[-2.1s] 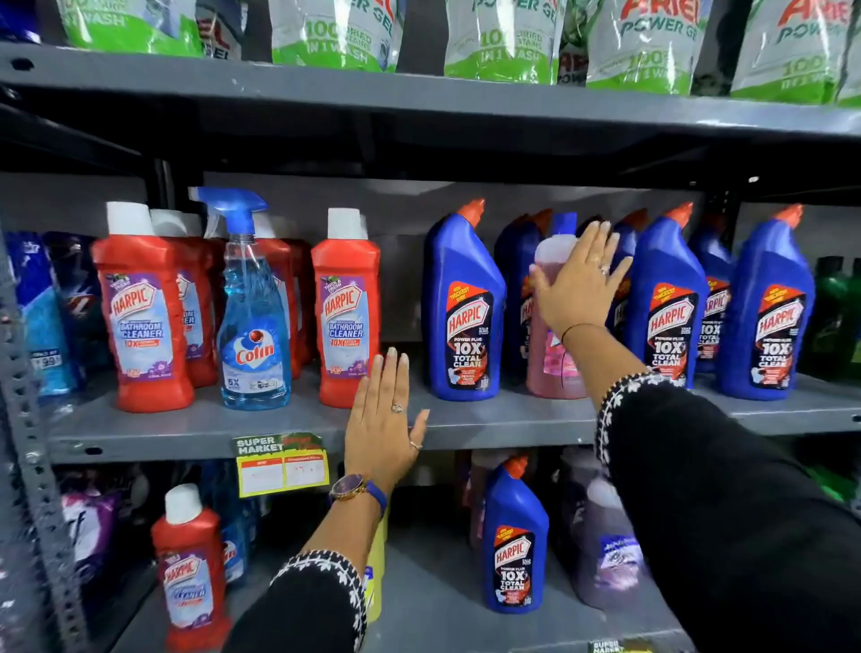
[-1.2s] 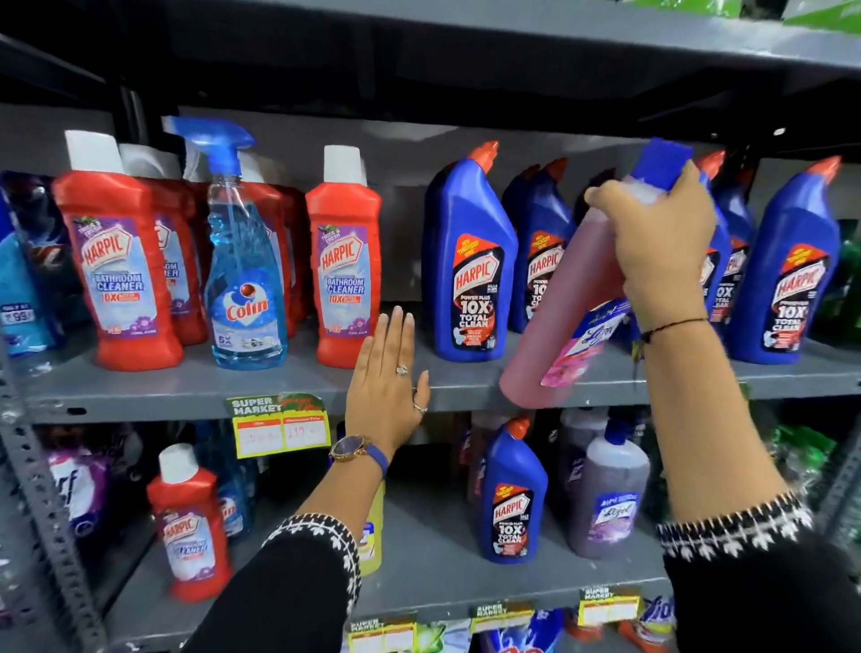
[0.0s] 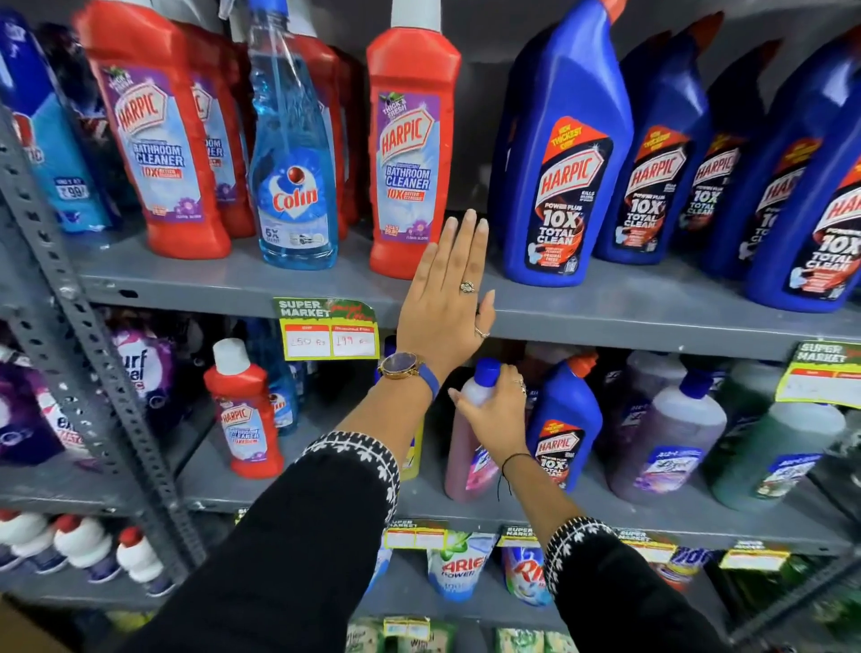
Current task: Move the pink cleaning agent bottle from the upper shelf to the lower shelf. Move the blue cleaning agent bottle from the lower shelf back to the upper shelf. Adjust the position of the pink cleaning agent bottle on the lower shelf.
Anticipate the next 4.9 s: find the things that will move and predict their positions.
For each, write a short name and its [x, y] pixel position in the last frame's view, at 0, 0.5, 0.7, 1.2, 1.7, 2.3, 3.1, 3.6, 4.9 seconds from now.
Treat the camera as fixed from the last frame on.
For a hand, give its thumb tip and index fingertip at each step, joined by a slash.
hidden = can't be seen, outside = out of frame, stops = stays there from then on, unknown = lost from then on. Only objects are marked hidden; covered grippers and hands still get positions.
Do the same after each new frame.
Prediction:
pink Lizol bottle with blue cap: [474, 438] [482, 437] [482, 437] [482, 437] [482, 437] [482, 437] [482, 437] [494, 431] [566, 431]
blue Harpic bottle with orange cap: [562, 431] [554, 431] [556, 432] [636, 392] [751, 153] [716, 167] [694, 182] stops
left hand: [483, 282]/[474, 220] [481, 284]/[474, 221] [480, 285]/[474, 220] [480, 283]/[473, 219] [482, 284]/[471, 219] [482, 282]/[471, 218] [482, 283]/[469, 219] [480, 285]/[472, 220] [228, 220]/[166, 135]
right hand: [447, 391]/[481, 375] [520, 392]/[596, 372] [533, 411]/[585, 385] [594, 363]/[661, 327] [730, 77]/outside [620, 255]/[775, 189] [465, 406]/[523, 358] [475, 434]/[522, 382] [309, 489]/[338, 422]

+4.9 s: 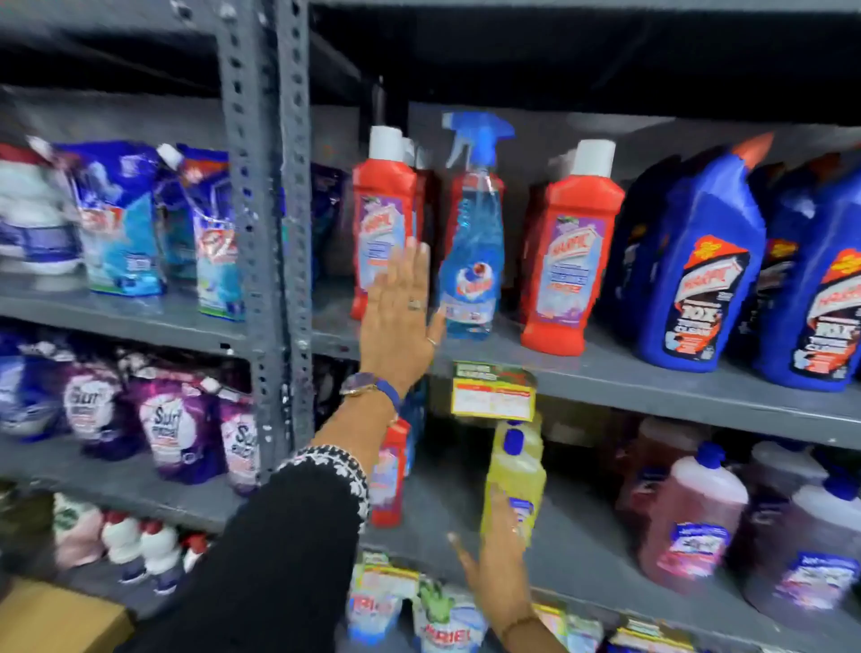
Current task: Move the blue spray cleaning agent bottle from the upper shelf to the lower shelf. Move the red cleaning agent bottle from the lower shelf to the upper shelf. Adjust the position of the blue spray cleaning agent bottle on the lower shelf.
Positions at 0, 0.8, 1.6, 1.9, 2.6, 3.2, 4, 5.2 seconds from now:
blue Colin spray bottle: [472, 242] [458, 229] [320, 309] [313, 405] [371, 432] [292, 423] stops
red Harpic bottle with white cap: [387, 469] [387, 469] [387, 469] [387, 469] [387, 469] [381, 454] [406, 311] [432, 240]
left hand: [438, 301]/[417, 244] [280, 278]/[251, 230] stops
right hand: [449, 536]/[484, 474] [417, 242]/[496, 222] [375, 340]/[432, 312] [378, 435]/[426, 410] [417, 460]/[460, 456] [339, 456]/[407, 445] [350, 312]/[449, 305] [369, 344]/[411, 334]

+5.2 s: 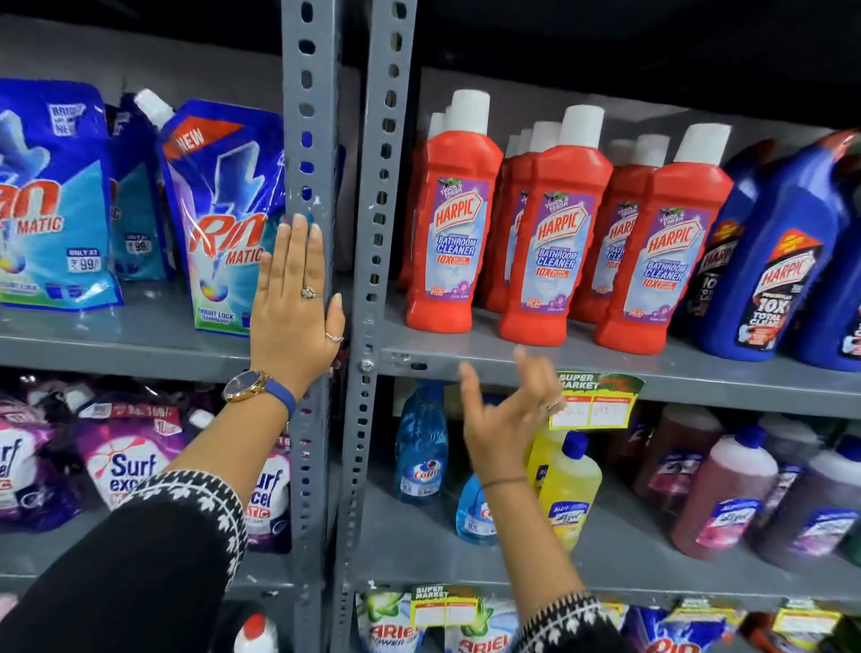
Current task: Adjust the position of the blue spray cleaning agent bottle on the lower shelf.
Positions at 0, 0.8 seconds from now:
blue Colin spray bottle: [478, 491] [464, 477]
right hand: [470, 361]/[520, 346] [447, 486]/[488, 462]

